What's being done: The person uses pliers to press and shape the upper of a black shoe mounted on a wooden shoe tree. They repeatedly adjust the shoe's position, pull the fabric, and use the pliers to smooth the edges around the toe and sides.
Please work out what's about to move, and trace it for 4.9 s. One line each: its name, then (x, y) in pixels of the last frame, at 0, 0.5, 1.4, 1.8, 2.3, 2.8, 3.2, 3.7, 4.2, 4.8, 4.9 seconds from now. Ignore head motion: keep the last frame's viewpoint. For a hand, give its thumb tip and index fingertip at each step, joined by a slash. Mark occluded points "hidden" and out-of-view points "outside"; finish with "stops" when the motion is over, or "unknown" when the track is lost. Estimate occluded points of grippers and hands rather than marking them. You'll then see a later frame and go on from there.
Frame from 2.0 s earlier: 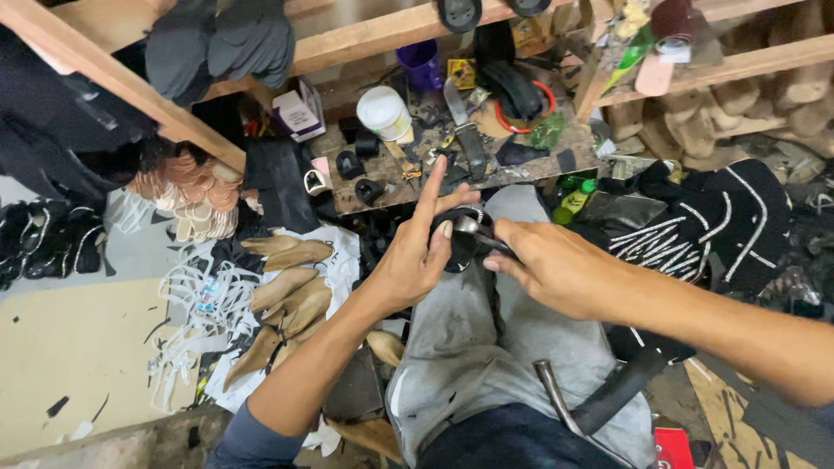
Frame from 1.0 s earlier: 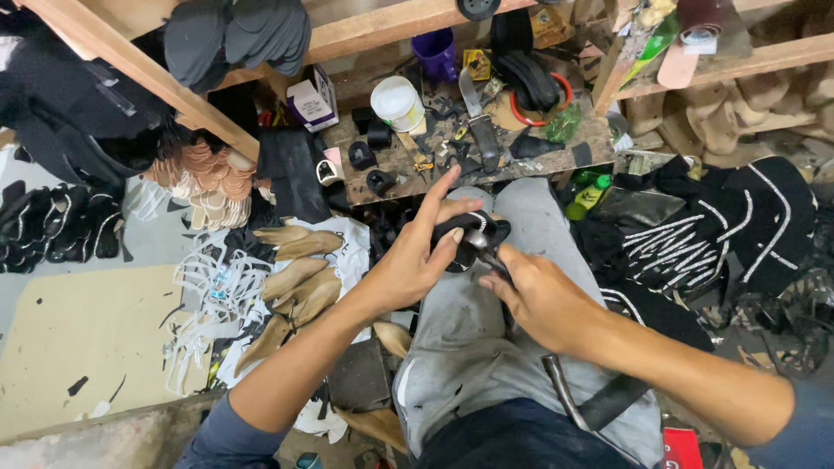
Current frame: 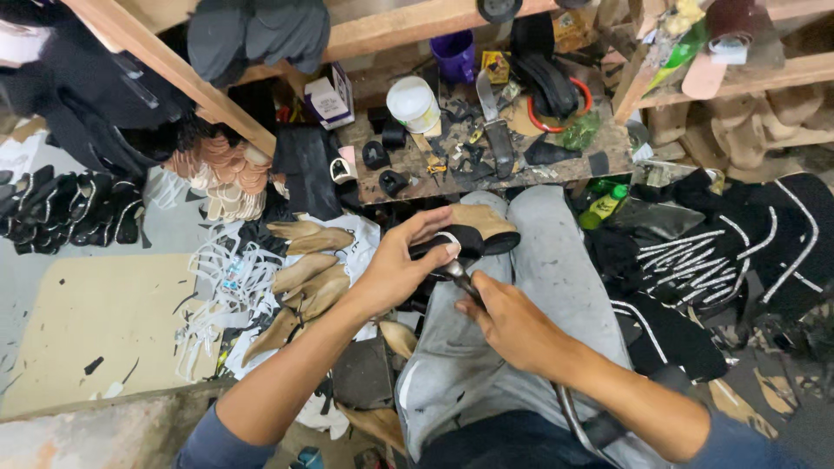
black pointed shoe with rhinestone strap: (456, 244) (482, 272) (507, 276) (510, 277) (511, 284) (509, 281) (509, 284) (491, 282) (512, 226) (491, 212) (478, 211)
wooden shoe last: (480, 219) hidden hidden hidden hidden hidden hidden hidden (563, 321) (539, 303) (545, 271)
metal pincer pliers: (465, 283) (477, 387) stops
cobbler's hammer with black handle: (599, 427) (601, 426) (549, 260) (566, 235) (534, 223) (553, 269) (538, 235) (643, 352) hidden hidden hidden
left hand: (455, 250)/(450, 199) (488, 241)/(493, 224) (479, 189)/(526, 216) (482, 185)/(531, 211) (485, 187)/(528, 208) (483, 185)/(532, 213) (481, 179)/(530, 205) (474, 223)/(502, 219) (449, 138)/(529, 166) (441, 134)/(507, 150) (422, 150)/(490, 141)
right hand: (459, 312)/(473, 297) (614, 407)/(595, 361) (547, 292)/(554, 279) (557, 256)/(564, 251) (534, 250)/(548, 248) (555, 285)/(568, 277) (541, 264)/(553, 247) (620, 324)/(621, 307) (562, 311)/(562, 281) (531, 338)/(539, 277) (572, 310)/(528, 272)

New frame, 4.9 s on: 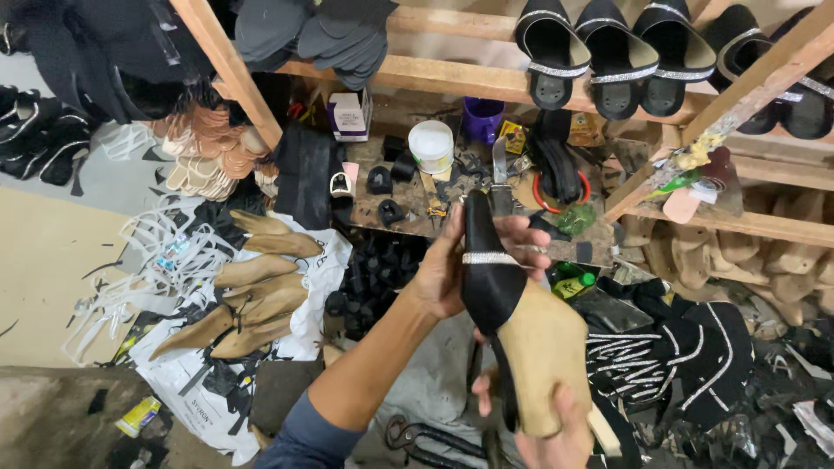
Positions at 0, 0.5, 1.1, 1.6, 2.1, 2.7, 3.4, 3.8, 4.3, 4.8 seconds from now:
black pointed shoe with rhinestone strap: (490, 276) (445, 228) (430, 223) (446, 266) (435, 236) (434, 277) (435, 276) (438, 259) (417, 275) (427, 249)
wooden shoe last: (541, 352) hidden hidden (484, 303) (483, 298) (482, 294) (486, 290) (480, 281) (464, 290) (470, 317)
metal pincer pliers: (430, 443) (430, 443) (430, 443) (430, 443) (418, 445) (498, 381) (512, 357) (555, 340) (521, 203) (522, 215)
left hand: (456, 205)/(521, 217) (446, 195)/(447, 185) (407, 199)/(417, 190) (418, 236)/(437, 221) (454, 252)/(429, 223) (460, 295)/(434, 269) (468, 295)/(447, 266) (459, 270)/(440, 250) (430, 287)/(412, 261) (396, 266)/(445, 251)
right hand: (554, 395)/(517, 346) outside/(444, 430) (460, 391)/(460, 384) (507, 345)/(458, 351) outside/(426, 452) (492, 373)/(484, 369) (508, 337)/(499, 351) (542, 343)/(542, 354) (518, 222)/(528, 211) (465, 355)/(491, 315)

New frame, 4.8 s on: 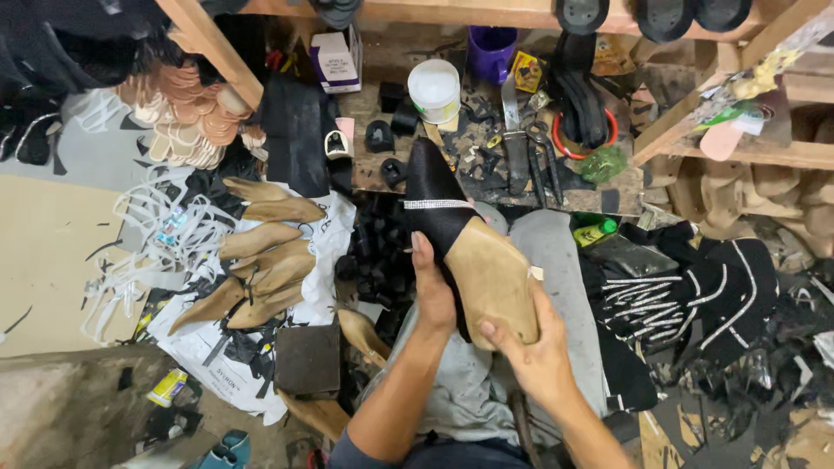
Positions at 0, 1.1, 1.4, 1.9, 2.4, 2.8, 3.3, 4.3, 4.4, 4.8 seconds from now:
black pointed shoe with rhinestone strap: (438, 208) (509, 271) (579, 241) (597, 224) (502, 243) (454, 217) (514, 265) (509, 286) (510, 282) (511, 261)
wooden shoe last: (490, 280) (541, 341) (606, 306) (605, 306) (538, 324) (581, 364) (539, 347) (533, 348) (535, 344) (540, 329)
left hand: (405, 231)/(458, 209) (470, 228)/(517, 218) (519, 255)/(527, 224) (575, 349)/(541, 261) (450, 223)/(496, 201) (400, 187)/(464, 166) (456, 233)/(520, 218) (464, 236)/(511, 228) (465, 235)/(513, 227) (476, 246)/(528, 236)
right hand: (487, 320)/(511, 275) (553, 357)/(572, 340) (621, 301)/(586, 286) (634, 299)/(603, 271) (557, 356)/(564, 339) (588, 402)/(562, 360) (541, 392)/(562, 350) (555, 405)/(575, 361) (556, 401)/(576, 356) (550, 360)/(569, 325)

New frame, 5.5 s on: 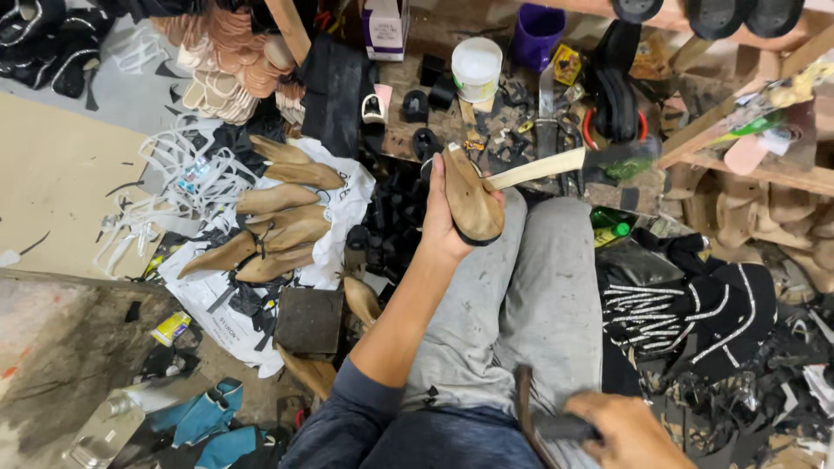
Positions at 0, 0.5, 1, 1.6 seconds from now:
black pointed shoe with rhinestone strap: (450, 182) (461, 183) (447, 156) (514, 213)
wooden shoe last: (470, 195) (486, 192) (475, 210) (506, 294)
cobbler's hammer with black handle: (554, 426) (544, 303) (546, 352) (580, 419)
left hand: (434, 155)/(471, 162) (449, 160)/(489, 167) (443, 169)/(490, 186) (496, 275)/(538, 285)
right hand: (590, 441)/(570, 398) (537, 314)/(539, 320) (527, 364)/(534, 357) (606, 290)/(603, 273)

